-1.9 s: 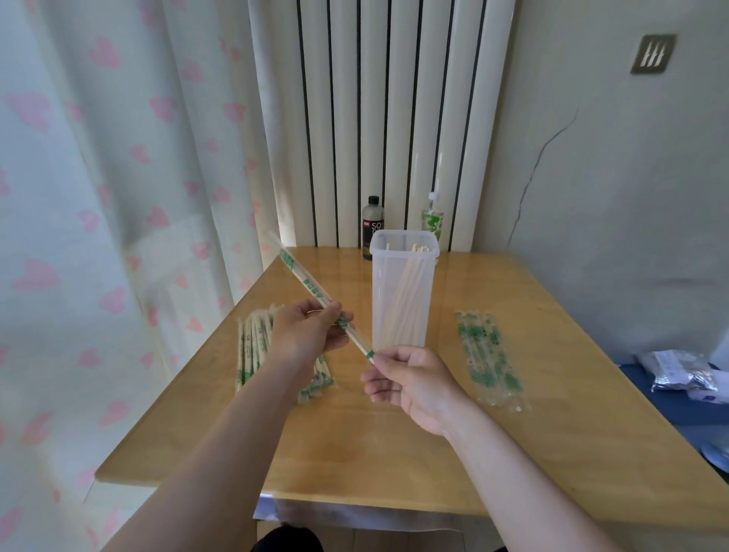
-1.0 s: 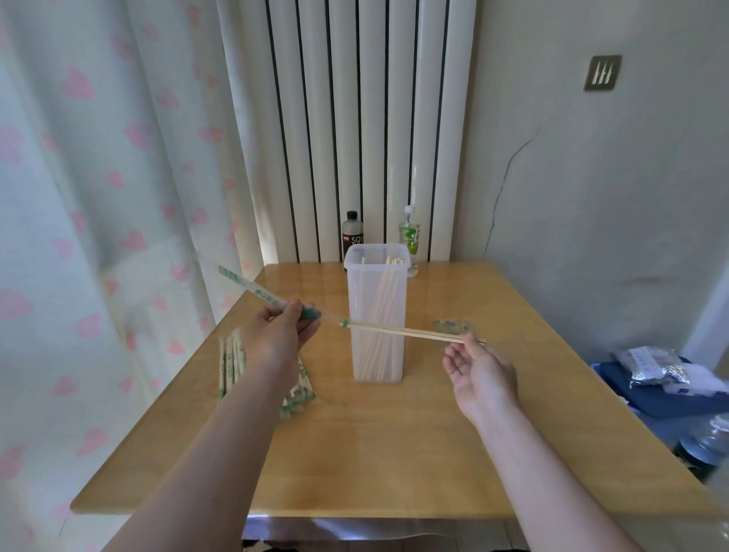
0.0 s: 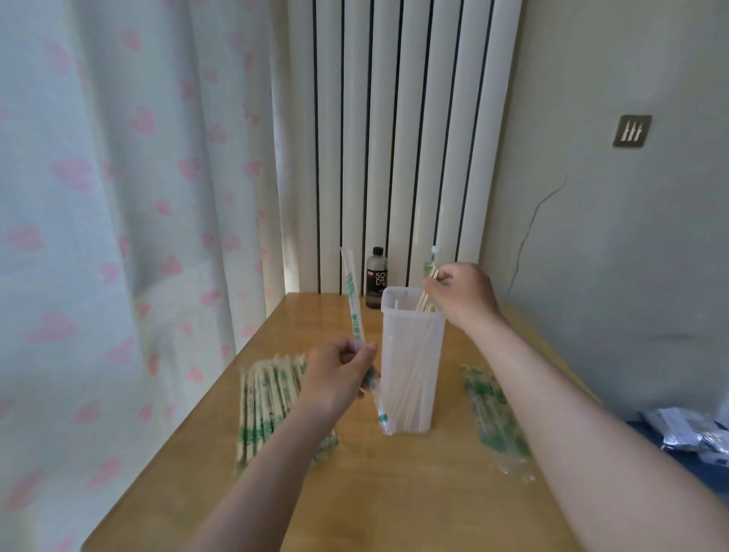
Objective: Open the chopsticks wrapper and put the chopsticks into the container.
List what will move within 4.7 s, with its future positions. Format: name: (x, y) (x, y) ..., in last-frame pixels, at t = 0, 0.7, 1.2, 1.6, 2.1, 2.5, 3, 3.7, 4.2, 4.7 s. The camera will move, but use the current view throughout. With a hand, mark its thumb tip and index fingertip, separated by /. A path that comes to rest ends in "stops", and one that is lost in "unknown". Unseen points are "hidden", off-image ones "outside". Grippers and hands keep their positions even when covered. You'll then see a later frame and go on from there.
clear green-printed chopstick wrapper: (360, 339) (447, 322) (488, 365) (530, 431) (517, 426) (521, 431) hidden hidden hidden hidden
pair of wooden chopsticks: hidden hidden hidden hidden hidden hidden hidden (307, 400) (303, 401) (345, 410)
clear green-printed chopstick wrapper: hidden hidden hidden hidden hidden hidden hidden (307, 400) (303, 401) (345, 410)
left hand: (370, 344)/(372, 360) (467, 342)/(463, 357) (494, 364)/(504, 371) (499, 429)/(510, 402) (469, 418)/(465, 414) (466, 420)/(463, 418) (417, 431)/(413, 430) (297, 436)/(306, 421) (299, 441)/(310, 422) (328, 426)/(329, 394)
right hand: (426, 278)/(435, 295) (467, 404)/(477, 418) (546, 374)/(546, 393) (526, 408)/(522, 409) (511, 396)/(516, 404) (522, 395)/(528, 403) (443, 433)/(446, 437) (329, 420)/(333, 432) (324, 433)/(334, 449) (377, 430)/(376, 433)

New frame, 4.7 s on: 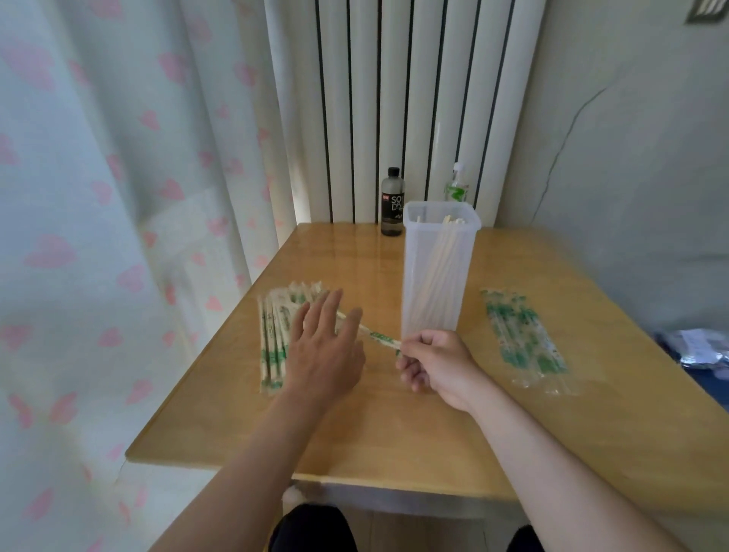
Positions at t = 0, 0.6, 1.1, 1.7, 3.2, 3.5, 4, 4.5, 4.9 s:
pair of wooden chopsticks: (367, 331) (336, 326) (428, 330) (461, 317) (495, 279) (534, 181) (449, 237) hidden hidden
clear green-printed chopstick wrapper: (367, 331) (336, 326) (428, 330) (450, 325) (372, 241) (372, 221) (393, 235) (467, 271) (525, 305)
left hand: (350, 347)/(350, 317) (327, 352)/(343, 336) (431, 335)/(429, 344) (440, 326)/(450, 345) (374, 237)/(386, 254) (369, 210)/(390, 223) (386, 235)/(406, 250) (466, 258)/(485, 276) (519, 304)/(534, 316)
right hand: (400, 350)/(400, 353) (397, 376)/(385, 354) (447, 300)/(441, 311) (481, 278)/(477, 295) (537, 256)/(528, 263) (592, 152)/(580, 164) (459, 194)/(473, 221) (519, 184)/(507, 206) (598, 251)/(583, 270)

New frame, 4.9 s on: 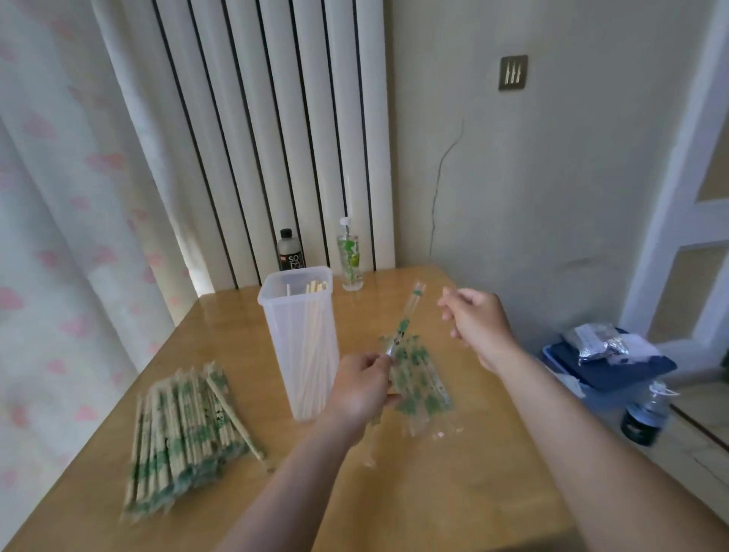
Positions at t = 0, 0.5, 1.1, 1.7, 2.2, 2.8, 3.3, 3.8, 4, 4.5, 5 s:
clear green-printed chopstick wrapper: (388, 356) (405, 382) (405, 384) hidden hidden hidden hidden hidden hidden hidden hidden
pair of wooden chopsticks: (235, 418) (235, 418) (235, 418) (235, 418) (236, 412) (280, 394) (298, 388) (326, 379) (326, 382) (388, 362) (389, 284)
clear green-printed chopstick wrapper: (235, 418) (235, 418) (235, 418) (235, 418) (235, 412) (279, 395) (290, 392) (299, 395) (303, 395) (244, 406) (249, 319)
left hand: (384, 356)/(399, 366) (408, 350)/(401, 354) (397, 366)/(399, 375) (220, 450)/(212, 465) (211, 466)/(204, 482) (254, 413)/(249, 415) (273, 405)/(262, 410) (285, 407)/(275, 413) (314, 396)/(298, 368) (279, 384)/(282, 381) (258, 314)/(267, 313)
right hand: (446, 292)/(438, 310) (472, 370)/(476, 385) (472, 375)/(471, 387) (262, 444)/(269, 449) (270, 430)/(270, 447) (311, 371)/(311, 375) (330, 364)/(329, 370) (345, 359)/(342, 369) (336, 369)/(336, 382) (441, 340)/(429, 349) (438, 262)/(421, 276)

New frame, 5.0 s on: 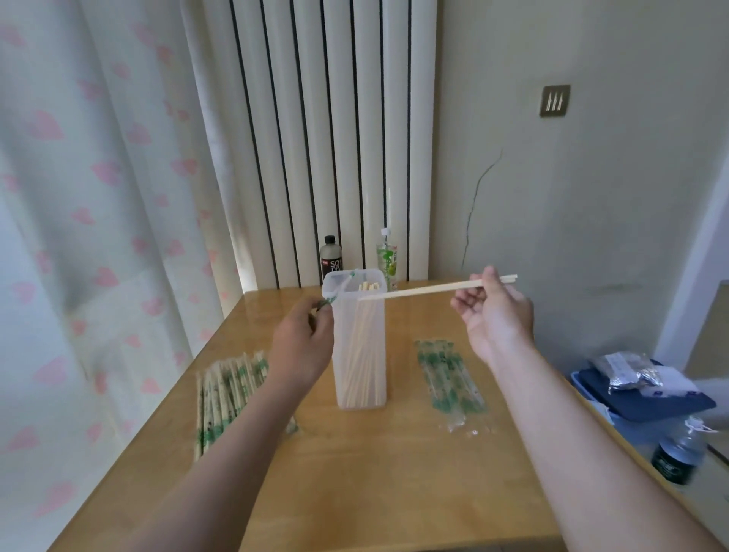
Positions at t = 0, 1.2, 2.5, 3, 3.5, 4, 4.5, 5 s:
clear green-printed chopstick wrapper: (316, 308) (394, 348) (436, 388) (442, 382) hidden hidden hidden hidden
pair of wooden chopsticks: hidden hidden hidden hidden (269, 384) (261, 390) (281, 390) (317, 385)
clear green-printed chopstick wrapper: hidden hidden hidden hidden (269, 384) (261, 390) (281, 390) (317, 385)
left hand: (325, 304)/(330, 304) (402, 330)/(409, 347) (440, 355)/(430, 367) (429, 368)/(428, 385) (276, 419)/(268, 418) (257, 429)/(247, 408) (257, 431)/(245, 413) (320, 400)/(306, 381)
right hand: (485, 271)/(470, 281) (411, 291)/(412, 300) (498, 376)/(497, 385) (484, 371)/(478, 377) (321, 409)/(315, 417) (275, 415)/(288, 420) (316, 408)/(311, 407) (368, 381)/(370, 379)

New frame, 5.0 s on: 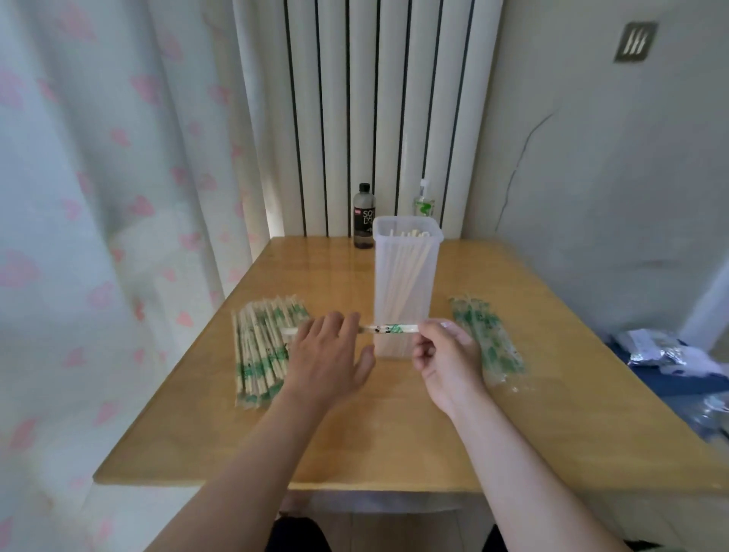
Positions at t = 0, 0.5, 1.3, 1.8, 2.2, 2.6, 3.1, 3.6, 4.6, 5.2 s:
pair of wooden chopsticks: (367, 329) (416, 322) (440, 318) (446, 322) (458, 321) (477, 317) (469, 198) hidden hidden hidden
clear green-printed chopstick wrapper: (367, 329) (413, 323) (413, 325) (420, 330) (387, 333) (376, 286) (362, 251) (382, 267) (496, 324) (495, 340)
left hand: (366, 345)/(350, 325) (415, 321)/(395, 335) (406, 324)/(386, 339) (425, 339)/(405, 321) (400, 341)/(394, 337) (383, 286)/(370, 298) (360, 251)/(366, 269) (383, 266)/(397, 277) (491, 312)/(495, 317) (502, 308)/(493, 318)
right hand: (416, 330)/(420, 329) (440, 311)/(451, 321) (441, 312)/(448, 323) (441, 317)/(446, 330) (498, 307)/(488, 313) (514, 302)/(502, 309) (496, 163)/(485, 187) (453, 205)/(443, 209) (542, 335)/(540, 342) (544, 337)/(542, 344)

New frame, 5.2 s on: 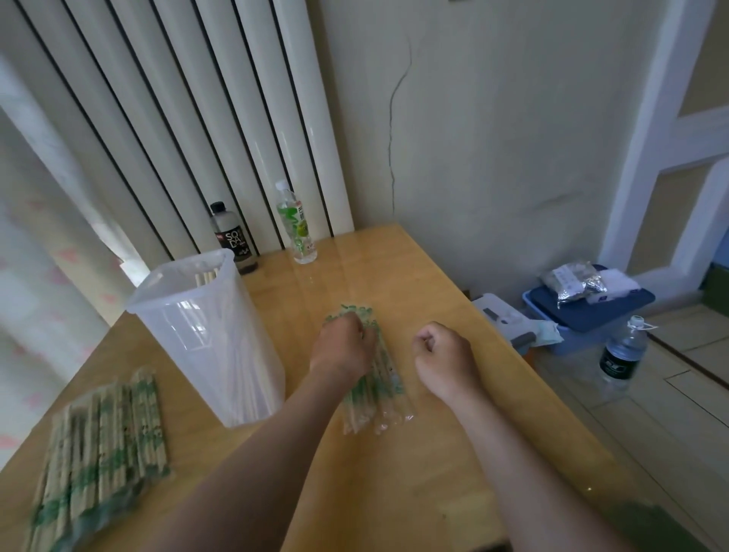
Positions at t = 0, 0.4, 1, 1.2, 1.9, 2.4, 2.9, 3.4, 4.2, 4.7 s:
pair of wooden chopsticks: hidden hidden (133, 427) (133, 427) (141, 438) (120, 459) (215, 413) (250, 393) (275, 374) (263, 394)
clear green-printed chopstick wrapper: hidden hidden (133, 427) (133, 427) (141, 438) (120, 459) (215, 413) (230, 409) (227, 414) (213, 421)
left hand: (367, 321)/(360, 335) (309, 361)/(311, 371) (89, 504)/(86, 473) (90, 506)/(91, 465) (83, 513)/(85, 485) (124, 467)/(127, 417) (208, 452)/(202, 439) (223, 423)/(215, 428) (218, 436)/(211, 438) (232, 411)/(233, 416)
right hand: (419, 341)/(415, 351) (366, 348)/(361, 360) (158, 465)/(170, 455) (151, 469)/(174, 460) (195, 444)/(176, 460) (203, 428)/(191, 437) (225, 398)/(219, 394) (243, 385)/(242, 391) (248, 382)/(251, 386) (290, 357)/(279, 363)

